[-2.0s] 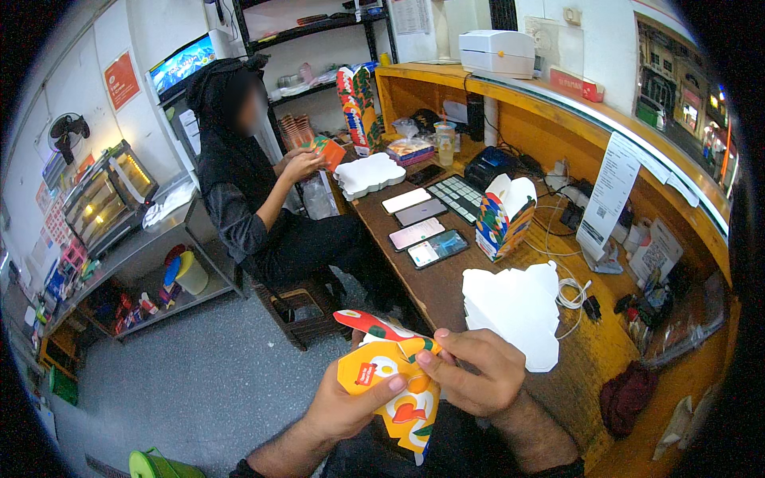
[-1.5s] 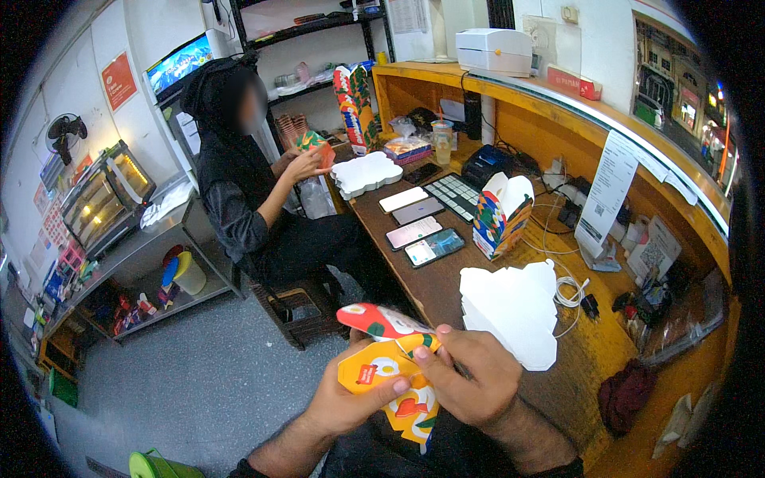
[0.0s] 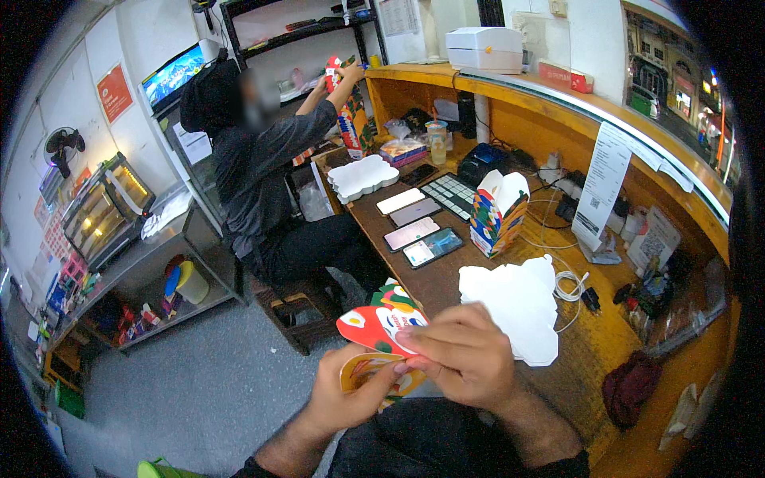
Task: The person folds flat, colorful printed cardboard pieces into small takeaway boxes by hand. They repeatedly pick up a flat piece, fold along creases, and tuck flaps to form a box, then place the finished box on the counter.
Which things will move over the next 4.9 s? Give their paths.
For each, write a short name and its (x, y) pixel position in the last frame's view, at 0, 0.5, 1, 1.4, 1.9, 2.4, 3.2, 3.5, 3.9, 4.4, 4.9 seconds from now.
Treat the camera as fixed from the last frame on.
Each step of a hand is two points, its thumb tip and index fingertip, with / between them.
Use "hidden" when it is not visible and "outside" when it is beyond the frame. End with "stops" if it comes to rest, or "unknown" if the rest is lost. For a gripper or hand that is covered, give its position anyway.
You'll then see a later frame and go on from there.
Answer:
colorful printed cardboard takeaway box: (382, 341) (388, 340) (370, 326) (389, 293) (394, 304) (373, 321) (356, 313) (351, 319) (352, 325) (379, 351) (360, 322)
left hand: (397, 367)/(395, 359) (385, 355)/(389, 327) (350, 323)/(366, 301) (386, 385)/(396, 335) (377, 380)/(373, 356) (360, 374)/(359, 371) (337, 396)/(311, 327) (360, 361)/(353, 321) (378, 356)/(367, 324) (396, 387)/(391, 348) (397, 378)/(388, 329)
right hand: (415, 365)/(406, 335) (413, 348)/(406, 299) (406, 363)/(394, 342) (403, 365)/(398, 344) (397, 377)/(390, 345) (403, 382)/(390, 367) (400, 367)/(405, 351) (405, 367)/(411, 352) (409, 362)/(418, 354) (411, 365)/(429, 326) (408, 344)/(431, 318)

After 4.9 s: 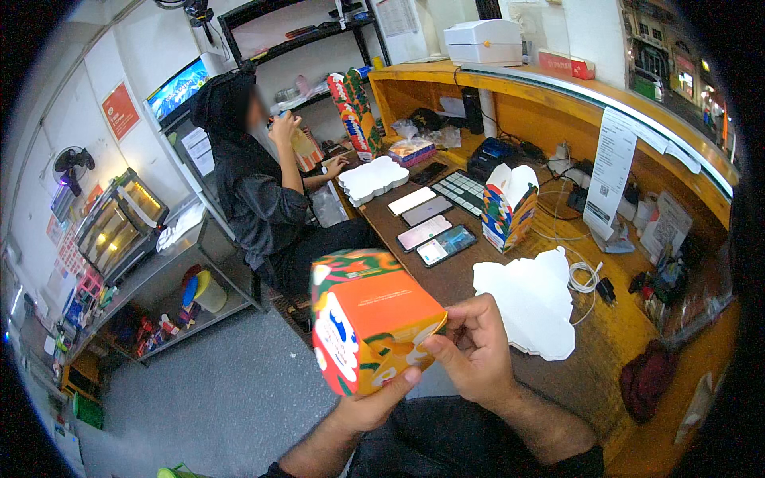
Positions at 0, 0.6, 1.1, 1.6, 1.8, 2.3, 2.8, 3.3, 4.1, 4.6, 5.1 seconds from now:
colorful printed cardboard takeaway box: (373, 323) (371, 310) (357, 301) (389, 306) (384, 324) (400, 332) (388, 323) (375, 324) (378, 345) (377, 340) (375, 333)
left hand: (412, 377)/(402, 329) (416, 362)/(408, 335) (403, 362)/(405, 338) (378, 404)/(382, 331) (369, 358)/(356, 306) (395, 364)/(395, 334) (391, 375)/(398, 358) (385, 370)/(389, 352) (236, 365)/(342, 345) (380, 357)/(379, 322) (401, 371)/(386, 332)
right hand: (421, 343)/(443, 316) (423, 345)/(437, 347) (423, 371)/(442, 280) (439, 354)/(437, 278) (427, 356)/(418, 291) (412, 364)/(415, 309) (415, 367)/(401, 340) (419, 377)/(407, 363) (427, 383)/(423, 369) (427, 380)/(424, 363) (426, 366)/(430, 353)

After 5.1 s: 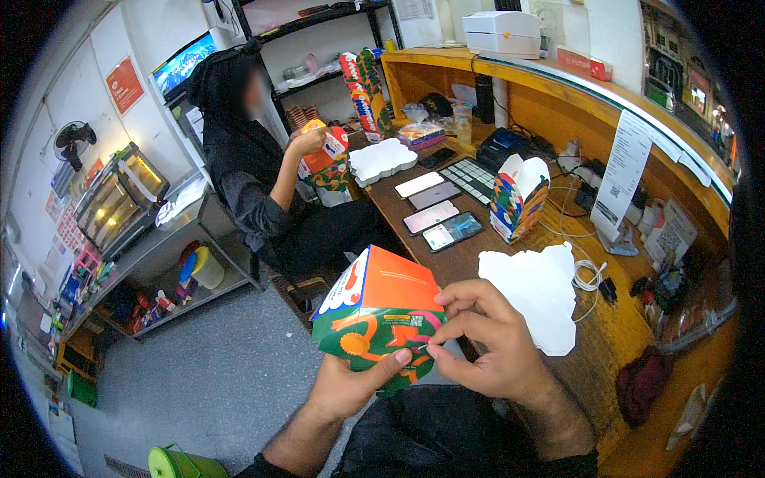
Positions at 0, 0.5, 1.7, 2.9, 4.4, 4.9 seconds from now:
colorful printed cardboard takeaway box: (382, 317) (392, 317) (394, 299) (414, 321) (403, 346) (398, 367)
left hand: (407, 357)/(392, 315) (414, 364)/(406, 322) (423, 341)/(420, 315) (415, 347)/(419, 331) (388, 342)/(394, 304) (403, 365)/(407, 342)
right hand: (435, 353)/(440, 340) (441, 354)/(448, 342) (438, 321)/(458, 328) (423, 341)/(414, 301) (443, 325)/(436, 305) (438, 353)/(419, 341)

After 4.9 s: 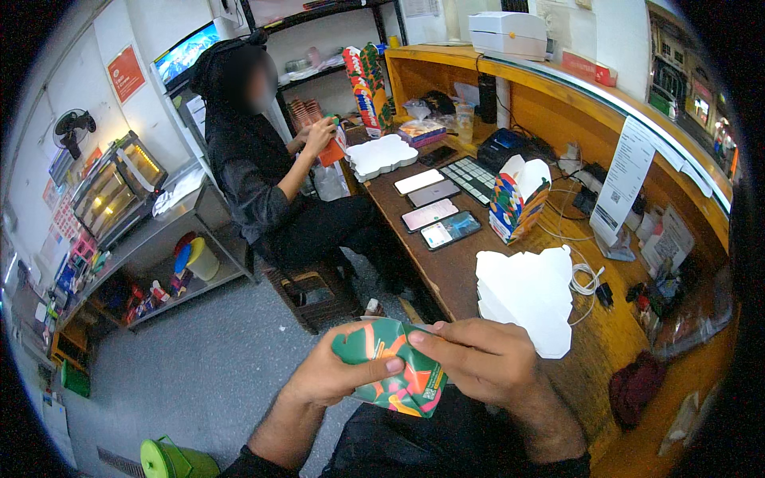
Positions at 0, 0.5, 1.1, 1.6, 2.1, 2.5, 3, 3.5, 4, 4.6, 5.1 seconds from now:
colorful printed cardboard takeaway box: (394, 366) (395, 371) (392, 352) (379, 334) (400, 335) (386, 340) (390, 324) (388, 325) (381, 326) (536, 159) (519, 173)
left hand: (400, 363)/(403, 340) (400, 370)/(404, 342) (399, 362)/(393, 333) (384, 387)/(401, 373) (399, 419)/(375, 358) (390, 393)/(360, 292) (394, 376)/(342, 279) (389, 377)/(334, 272) (372, 360)/(350, 282) (447, 398)/(445, 366) (445, 399)/(445, 367)
right hand: (435, 352)/(417, 340) (433, 368)/(418, 342) (429, 350)/(419, 327) (429, 370)/(417, 319) (430, 381)/(432, 284) (406, 389)/(430, 279) (417, 369)/(415, 357) (408, 373)/(395, 352) (403, 379)/(412, 359) (546, 183)/(557, 180) (530, 183)/(547, 185)

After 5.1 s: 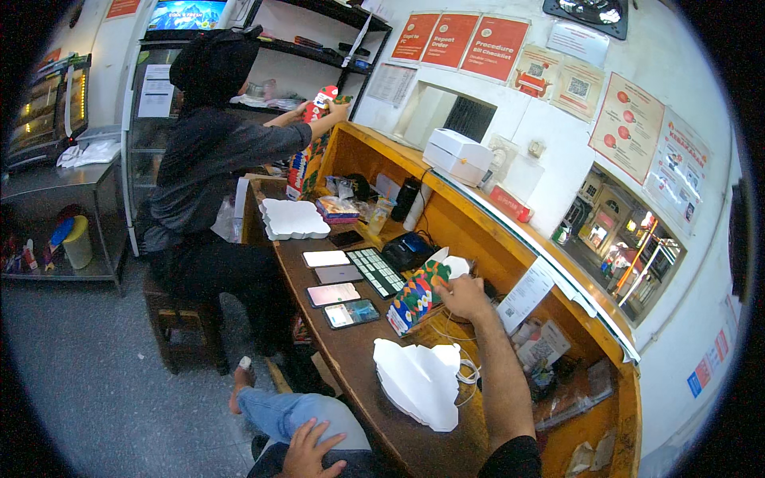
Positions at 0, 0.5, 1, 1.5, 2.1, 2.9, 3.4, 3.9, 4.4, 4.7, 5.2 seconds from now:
colorful printed cardboard takeaway box: (433, 280) (429, 283) (420, 293) (427, 292) stops
printed cardboard box blank with white back: (417, 380) (417, 380) (417, 380) (417, 380) (419, 375) (359, 368) (330, 423) (343, 430) (341, 427) (337, 437) (348, 453)
left hand: (342, 465)/(341, 436) (341, 465)/(341, 436) (343, 464)/(340, 436) (342, 465)/(342, 440) (343, 460)/(346, 433) (343, 447)/(332, 423) (306, 438)/(303, 416) (284, 447)/(324, 424) (320, 467)/(317, 461) (326, 469)/(317, 445) (335, 457)/(311, 420)
right hand: (437, 289)/(448, 292) (435, 289)/(445, 296) (424, 297)/(435, 298) (373, 414)/(375, 387) (396, 403)/(394, 396) (398, 428)/(379, 414) (365, 432)/(384, 393) (344, 456)/(351, 418) (352, 461)/(341, 438) (349, 458)/(342, 438) (365, 446)/(361, 431)

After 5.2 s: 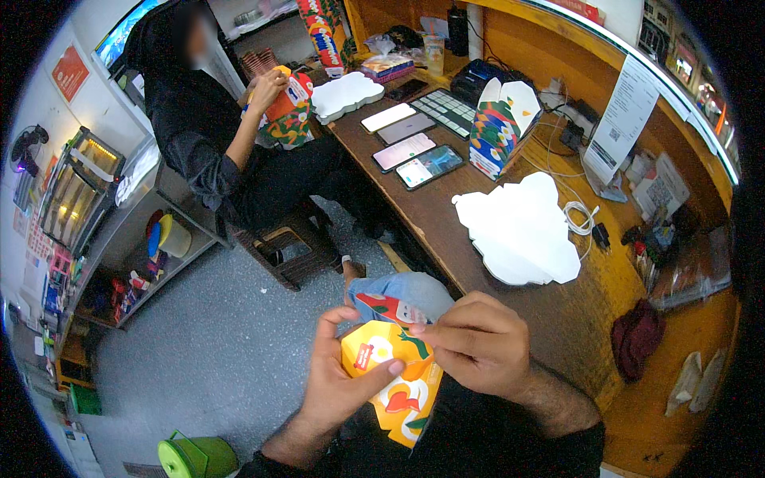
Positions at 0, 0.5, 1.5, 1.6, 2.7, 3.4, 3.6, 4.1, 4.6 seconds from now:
printed cardboard box blank with white back: (392, 364) (395, 373) (394, 350) (392, 355) (401, 336) (392, 342) (395, 346) (381, 345) (360, 314)
left hand: (398, 361)/(374, 315) (393, 370)/(404, 344) (390, 364)/(401, 327) (389, 373)/(397, 329) (364, 352)/(364, 312) (372, 354)/(370, 324) (381, 356)/(377, 334) (383, 369)/(384, 364) (346, 310)/(345, 278)
right hand: (432, 346)/(416, 329) (429, 367)/(417, 353) (436, 370)/(420, 353) (435, 369)/(416, 355) (418, 379)/(416, 361) (409, 347)/(398, 315) (407, 354)/(397, 319) (403, 378)/(386, 333) (419, 362)/(428, 270)

